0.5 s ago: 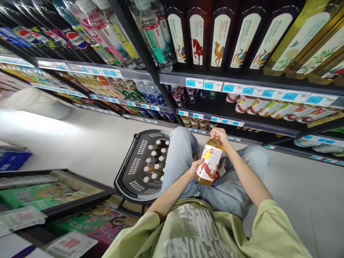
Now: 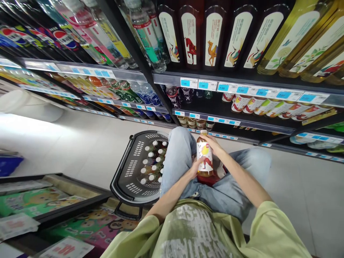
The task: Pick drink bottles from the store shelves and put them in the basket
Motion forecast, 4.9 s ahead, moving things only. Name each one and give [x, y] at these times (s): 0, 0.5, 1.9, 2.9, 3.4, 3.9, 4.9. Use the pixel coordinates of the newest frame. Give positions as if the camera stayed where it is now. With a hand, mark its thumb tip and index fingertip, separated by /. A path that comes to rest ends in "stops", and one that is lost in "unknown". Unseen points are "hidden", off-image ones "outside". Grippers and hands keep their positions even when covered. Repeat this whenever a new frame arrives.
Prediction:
amber tea bottle with white, red and yellow label: [204, 156] [211, 160] [207, 154] [209, 156] [200, 154] [208, 168] [158, 194]
left hand: [206, 157]/[208, 155] [209, 162]/[214, 163] [211, 162]/[206, 153] [209, 160]/[209, 152] [202, 158]/[203, 153] [199, 160]/[193, 145] [135, 184]/[130, 192]
right hand: [200, 135]/[203, 138] [214, 138]/[207, 138] [206, 135]/[208, 138] [211, 134]/[209, 136] [197, 153]/[200, 144] [203, 171]/[199, 154] [194, 162]/[191, 158]

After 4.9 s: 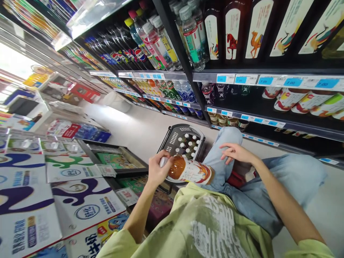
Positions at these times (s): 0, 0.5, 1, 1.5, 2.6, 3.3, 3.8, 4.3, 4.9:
amber tea bottle with white, red and yellow label: [188, 171] [171, 163] [177, 169] [178, 168] [183, 170] [184, 170] [182, 168] [179, 166] [182, 166]
left hand: [173, 158]/[169, 163] [168, 158]/[166, 160] [173, 166]/[172, 167] [178, 165]/[176, 166] [182, 173]/[181, 172] [186, 174]/[184, 168] unknown
right hand: [221, 154]/[219, 150] [222, 153]/[220, 150] [220, 148]/[221, 149] [220, 147]/[221, 148] [221, 146]/[220, 148] [222, 146]/[223, 148] [221, 146]/[222, 148] stops

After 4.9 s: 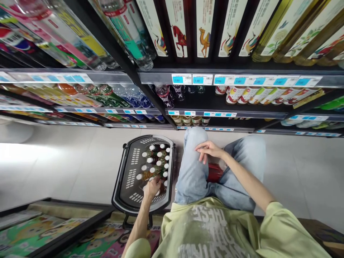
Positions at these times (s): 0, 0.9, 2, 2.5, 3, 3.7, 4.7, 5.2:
purple drink bottle with white cap: [164, 95] [164, 95] [165, 97] [179, 111] [198, 134] [213, 127] [214, 127] [226, 124]
left hand: [159, 180]/[160, 179] [198, 147]/[190, 132] [166, 85]/[163, 83] [184, 107]/[183, 106] [200, 124]/[197, 126] [216, 137]/[213, 129] [216, 137]/[213, 131] [221, 147]/[214, 124]
right hand: [198, 152]/[194, 153] [199, 146]/[198, 148] [205, 151]/[202, 147] [205, 150]/[202, 145] [200, 142]/[200, 133] [221, 123]/[212, 123] [221, 124]/[212, 125] [220, 125]/[224, 126]

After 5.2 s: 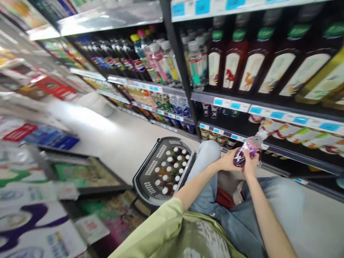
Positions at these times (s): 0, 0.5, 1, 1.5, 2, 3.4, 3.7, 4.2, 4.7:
purple drink bottle with white cap: [248, 150] [247, 158] [251, 158] [249, 156] [249, 157] [245, 156] [244, 157] [242, 158] [223, 164]
left hand: [238, 172]/[236, 147] [242, 174]/[242, 150] [244, 173]/[243, 160] [241, 170]/[239, 156] [241, 171]/[242, 166] [242, 168]/[238, 159] [236, 172]/[236, 156] [238, 165]/[237, 153] [224, 160]/[219, 158]
right hand: [241, 150]/[245, 153] [260, 152]/[249, 149] [264, 152]/[251, 149] [266, 152]/[249, 149] [267, 152]/[248, 148] [251, 146]/[243, 147] [247, 147]/[247, 150] [240, 148]/[244, 147] [221, 168]/[220, 156]

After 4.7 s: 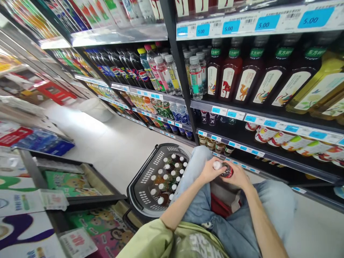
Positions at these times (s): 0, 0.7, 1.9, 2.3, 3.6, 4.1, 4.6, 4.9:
purple drink bottle with white cap: [225, 169] [177, 170] [142, 187] [148, 184] stops
left hand: [226, 166]/[221, 163] [162, 161]/[157, 164] [144, 185]/[140, 185] [149, 187]/[146, 184] [151, 193]/[150, 189] [172, 170]/[174, 167] [212, 163]/[211, 150] [213, 162]/[212, 150]
right hand: [222, 174]/[222, 161] [228, 168]/[227, 164] [226, 173]/[226, 172] [225, 175]/[224, 173] [223, 174]/[221, 173] [222, 173]/[219, 171] [222, 170]/[220, 168] [225, 169]/[222, 166]

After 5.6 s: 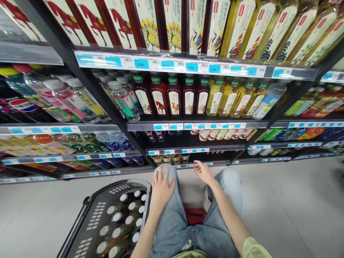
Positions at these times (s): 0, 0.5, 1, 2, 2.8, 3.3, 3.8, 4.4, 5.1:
amber tea bottle with white, red and yellow label: [204, 135] [204, 135] [204, 135] [204, 135] [204, 135] [207, 139] [209, 143] [202, 159] [207, 182]
left hand: [173, 178]/[168, 168] [176, 180]/[170, 169] [174, 167]/[173, 166] [169, 163]/[166, 165] [174, 160]/[172, 162] [176, 163]/[176, 163] [182, 163]/[181, 162] [188, 167]/[186, 154] [207, 200]/[202, 184]
right hand: [195, 169]/[193, 162] [203, 161]/[206, 154] [226, 160]/[228, 158] [224, 140]/[227, 139] [201, 134]/[203, 130] unknown

